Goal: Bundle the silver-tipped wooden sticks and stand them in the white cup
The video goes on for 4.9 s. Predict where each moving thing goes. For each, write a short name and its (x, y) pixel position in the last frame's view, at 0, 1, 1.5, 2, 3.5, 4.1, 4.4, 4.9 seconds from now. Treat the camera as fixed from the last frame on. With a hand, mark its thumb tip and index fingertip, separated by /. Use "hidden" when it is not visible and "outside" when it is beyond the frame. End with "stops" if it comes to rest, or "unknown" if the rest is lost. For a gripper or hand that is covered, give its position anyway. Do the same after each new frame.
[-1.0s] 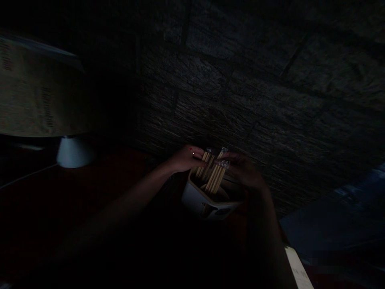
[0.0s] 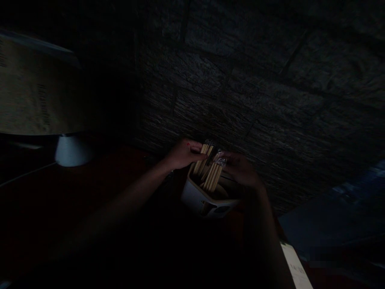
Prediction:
left hand: (208, 159)/(211, 154) (207, 165)/(210, 160) (208, 165)/(210, 161) (205, 163)/(205, 160) stops
right hand: (217, 165)/(215, 161) (215, 168)/(210, 163) (215, 167)/(211, 162) (212, 167)/(209, 162) (212, 164)/(207, 159) (211, 165)/(207, 159) (211, 167)/(207, 160) (207, 166)/(204, 162)

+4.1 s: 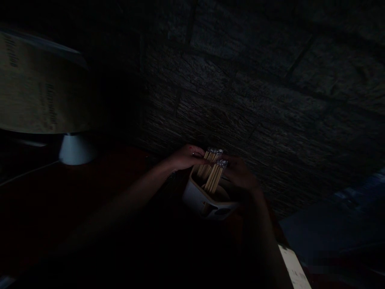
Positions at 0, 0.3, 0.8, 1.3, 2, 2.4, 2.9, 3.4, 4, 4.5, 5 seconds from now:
left hand: (210, 163)/(210, 161) (208, 165)/(210, 161) (205, 163)/(207, 161) (207, 163)/(208, 160) (206, 164)/(207, 160) (207, 167)/(210, 161) (206, 161)/(207, 151) (215, 161)/(211, 150) (208, 166)/(211, 156) (205, 170)/(207, 164) (207, 174)/(206, 167)
right hand: (214, 166)/(209, 160) (214, 168)/(210, 161) (209, 167)/(206, 162) (211, 166)/(206, 161) (210, 165)/(206, 161) (220, 165)/(215, 160) (221, 173)/(214, 167) (236, 165)/(228, 160) (218, 170)/(216, 156) (215, 171)/(211, 159) (215, 182)/(212, 169)

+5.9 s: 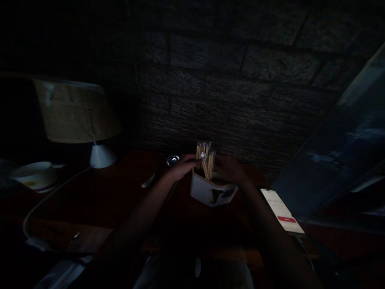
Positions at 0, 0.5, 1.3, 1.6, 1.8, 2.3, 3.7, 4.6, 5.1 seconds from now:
right hand: (211, 163)/(207, 160) (206, 162)/(203, 152) (206, 159)/(202, 154) (207, 160)/(205, 145) (208, 161)/(205, 145) (209, 160)/(207, 145) (213, 156)/(211, 149) (217, 171)/(212, 167) (212, 167)/(210, 165)

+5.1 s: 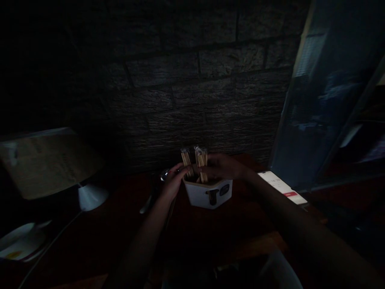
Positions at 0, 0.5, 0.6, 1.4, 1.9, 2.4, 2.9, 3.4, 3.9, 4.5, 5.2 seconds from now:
bundle of silver-tipped wooden sticks: (203, 165) (235, 146) (228, 153) (220, 150) stops
right hand: (198, 170)/(198, 169) (231, 141)/(235, 144) (225, 152)/(228, 152) (206, 155)/(201, 156) (205, 159)/(204, 153) (194, 161)/(193, 163) (196, 155)/(197, 160) (195, 161)/(194, 160) (193, 162)/(190, 159) (193, 162)/(191, 159) (194, 162)/(193, 160)

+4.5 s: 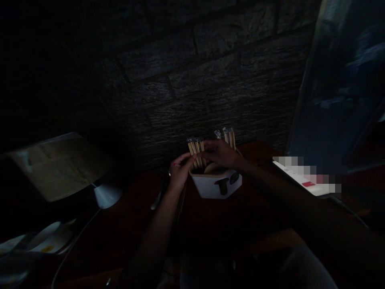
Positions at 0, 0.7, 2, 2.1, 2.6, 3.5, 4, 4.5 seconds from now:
left hand: (195, 156)/(194, 153) (194, 157)/(194, 154) (195, 158)/(194, 155) (195, 158)/(194, 155) (195, 158)/(193, 154) (191, 153)/(188, 148) (193, 155)/(192, 151) (192, 155)/(192, 152)

